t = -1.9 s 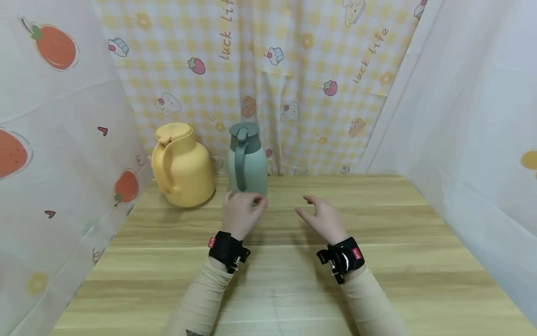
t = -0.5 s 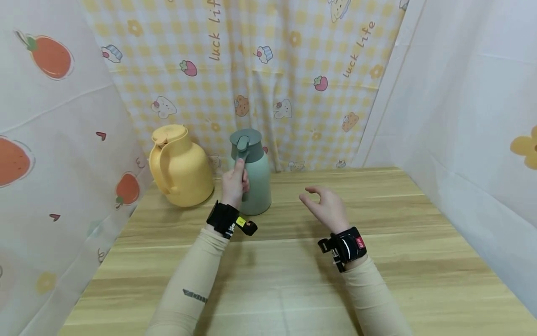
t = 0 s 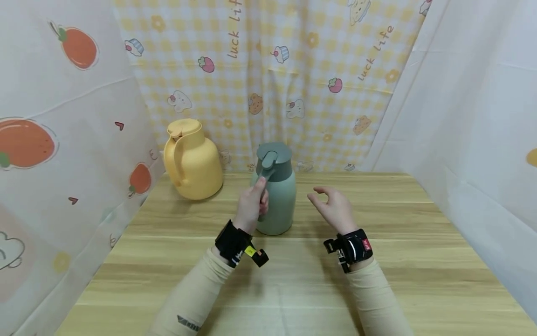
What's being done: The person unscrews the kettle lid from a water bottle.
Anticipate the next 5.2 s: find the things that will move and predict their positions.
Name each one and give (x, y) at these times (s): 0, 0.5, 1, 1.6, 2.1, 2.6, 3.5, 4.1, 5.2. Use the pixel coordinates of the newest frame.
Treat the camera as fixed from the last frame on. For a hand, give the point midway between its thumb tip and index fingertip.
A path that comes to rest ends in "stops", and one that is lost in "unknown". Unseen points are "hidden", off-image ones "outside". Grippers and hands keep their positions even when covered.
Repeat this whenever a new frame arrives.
left hand: (260, 192) (262, 198) (263, 199) (263, 199) (263, 200) (263, 201) (266, 203) stops
right hand: (308, 192) (311, 189) (279, 157) (259, 160) (259, 158) (260, 159) stops

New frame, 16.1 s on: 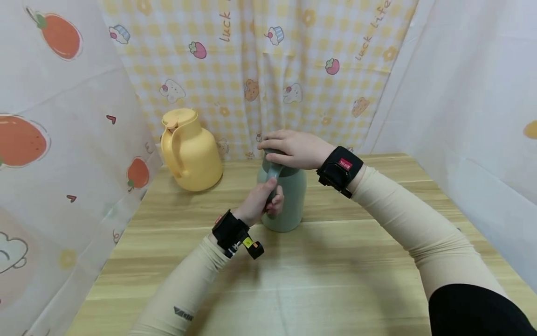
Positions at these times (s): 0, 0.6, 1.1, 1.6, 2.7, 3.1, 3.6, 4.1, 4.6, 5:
right hand: (258, 152) (257, 145) (258, 145) (259, 145) (259, 149) (260, 149) (260, 150) (261, 151) (260, 151) (260, 134)

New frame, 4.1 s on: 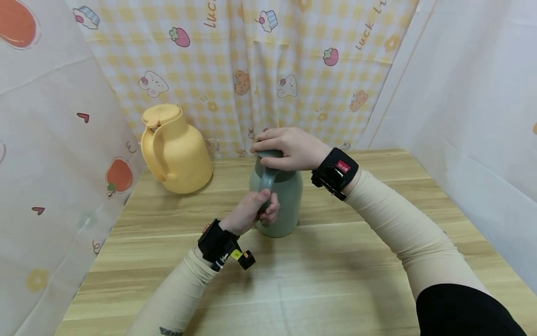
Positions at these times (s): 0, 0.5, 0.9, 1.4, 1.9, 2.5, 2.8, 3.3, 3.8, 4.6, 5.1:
right hand: (253, 155) (253, 155) (251, 137) (261, 142) (251, 146) (250, 148) (250, 149) (250, 149) (252, 150) stops

